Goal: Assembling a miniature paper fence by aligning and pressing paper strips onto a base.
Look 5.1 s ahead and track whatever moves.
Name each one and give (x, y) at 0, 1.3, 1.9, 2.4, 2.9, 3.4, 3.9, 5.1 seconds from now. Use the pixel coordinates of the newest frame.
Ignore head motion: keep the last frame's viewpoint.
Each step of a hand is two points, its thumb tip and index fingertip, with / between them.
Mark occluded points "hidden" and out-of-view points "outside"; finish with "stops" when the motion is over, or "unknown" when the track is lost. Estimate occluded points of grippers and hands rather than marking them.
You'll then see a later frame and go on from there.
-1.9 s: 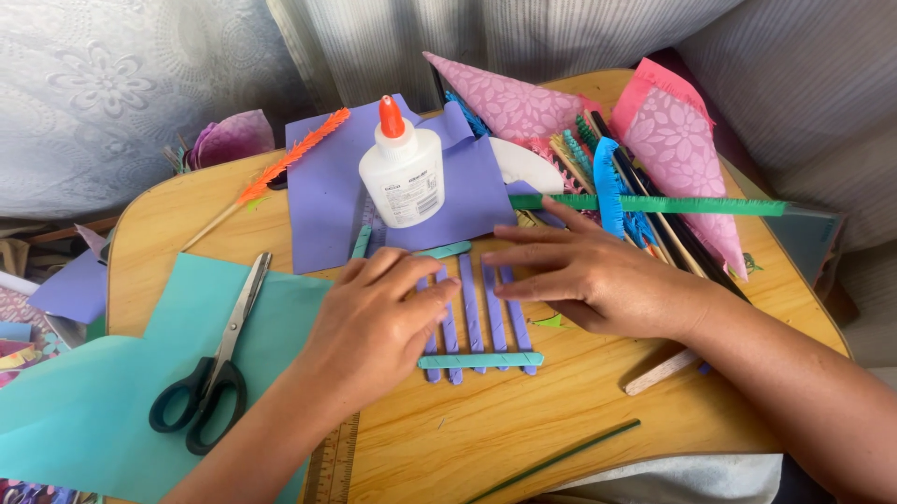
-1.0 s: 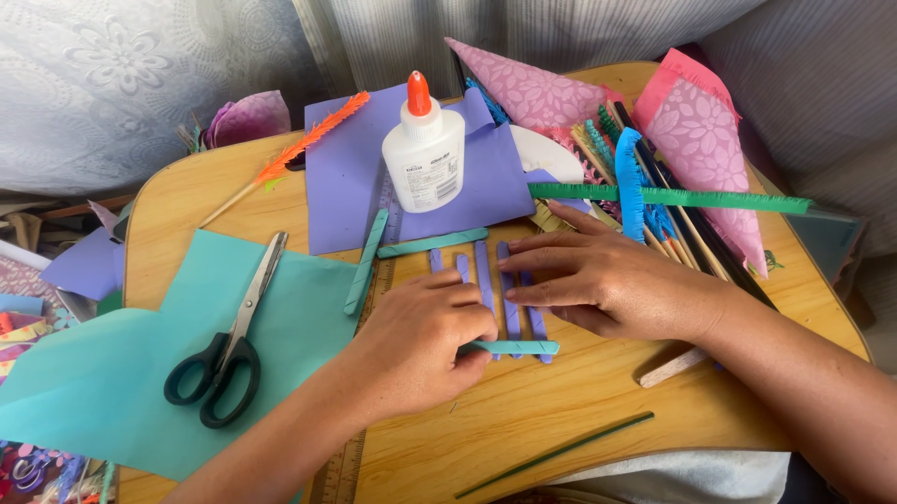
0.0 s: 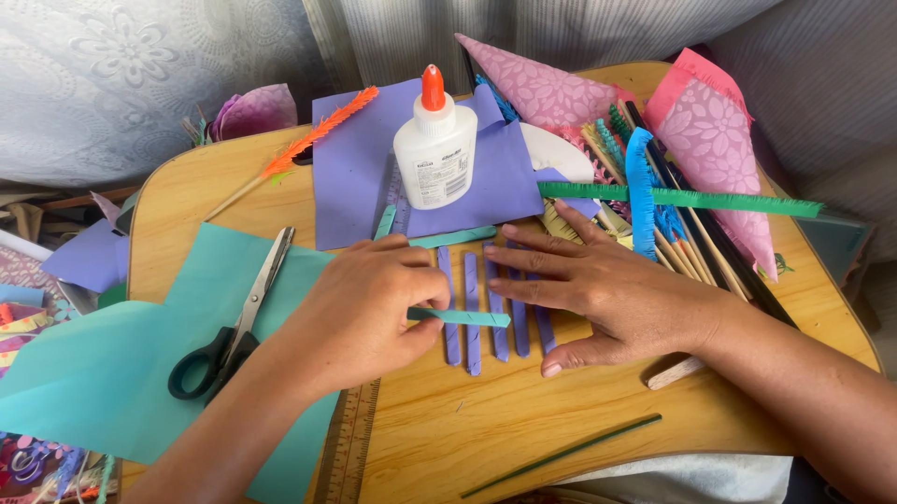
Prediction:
teal paper-wrapped stick: (454, 316) (355, 279) stops
thin dark green stick: (563, 454) (563, 454) (563, 454) (563, 454) (563, 454) (563, 454) (594, 426) (500, 162)
purple paper-wrapped stick: (472, 311) (480, 307) (484, 305) (487, 305) (484, 322) (490, 317) stops
purple paper-wrapped stick: (496, 301) (494, 303) (496, 301) (499, 298) (498, 306) (509, 313) stops
purple paper-wrapped stick: (542, 319) (541, 305) (530, 303) stops
left hand: (434, 318)/(427, 322) (477, 369)/(471, 273) (490, 378)/(478, 270) (504, 380)/(492, 268) (513, 376)/(515, 258) (502, 339)/(500, 267) (541, 452)/(542, 449) (497, 224)/(498, 223)
right hand: (539, 374)/(486, 288) (598, 408)/(531, 310) (582, 411)/(521, 310) (585, 412)/(525, 313) (584, 415)/(521, 325) (583, 395)/(524, 311) (583, 330)/(532, 277) (585, 349)/(530, 302)

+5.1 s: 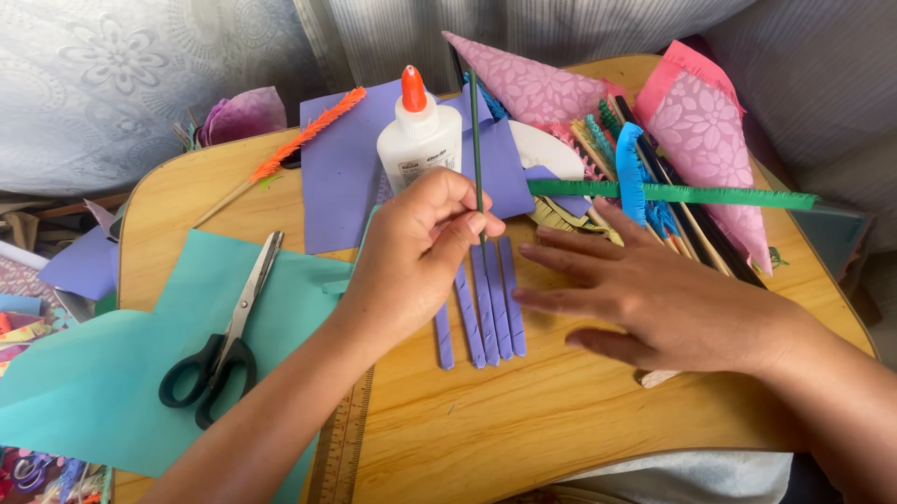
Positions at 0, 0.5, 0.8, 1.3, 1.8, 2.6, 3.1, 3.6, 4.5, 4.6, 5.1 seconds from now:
thin dark green stick: (476, 157) (502, 191) (504, 194) (514, 202) (519, 206) (505, 354) (498, 437) stops
left hand: (477, 219)/(478, 218) (495, 232)/(498, 234) (498, 232)/(501, 234) (506, 235)/(500, 243) (503, 239)/(504, 241) (470, 271)/(483, 278) (476, 380)/(446, 377) (503, 360)/(504, 252) (497, 367)/(496, 240) (488, 368)/(486, 242) (487, 374)/(493, 248)
right hand: (570, 342)/(514, 297) (555, 389)/(497, 320) (555, 386)/(499, 320) (555, 389)/(496, 320) (556, 390)/(498, 321) (557, 393)/(496, 324) (556, 387)/(491, 323) (555, 382)/(496, 323) (557, 399)/(499, 298) (555, 408)/(490, 310) (556, 416)/(490, 322)

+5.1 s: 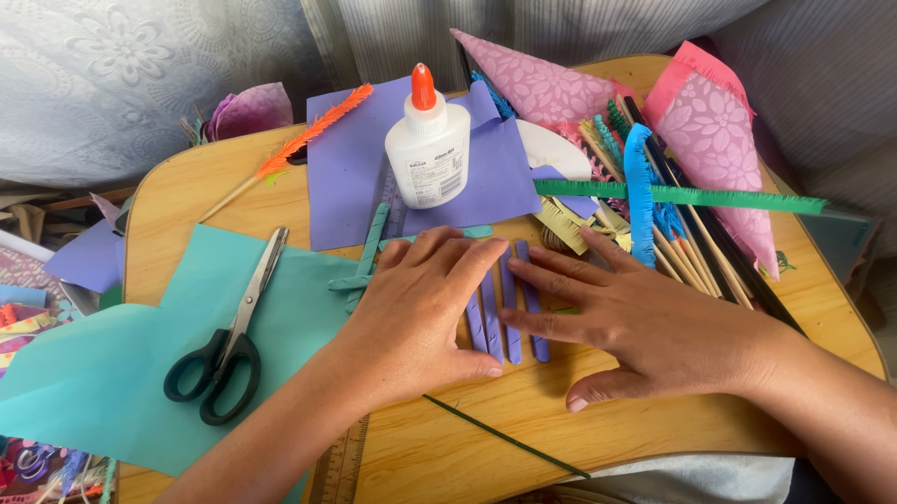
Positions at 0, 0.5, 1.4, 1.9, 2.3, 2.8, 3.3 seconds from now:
purple paper-wrapped stick: (449, 350) (449, 350) (449, 350) (449, 350) (447, 313) stops
left hand: (491, 372)/(500, 246) (492, 370)/(503, 246) (478, 368)/(490, 239) (450, 376)/(465, 235) (451, 372)/(466, 238) (450, 372)/(466, 237) (456, 365)/(459, 234)
right hand: (561, 415)/(497, 320) (558, 412)/(497, 331) (577, 412)/(520, 300) (591, 399)/(528, 302) (583, 396)/(523, 302) (538, 385)/(504, 235) (535, 379)/(502, 238)

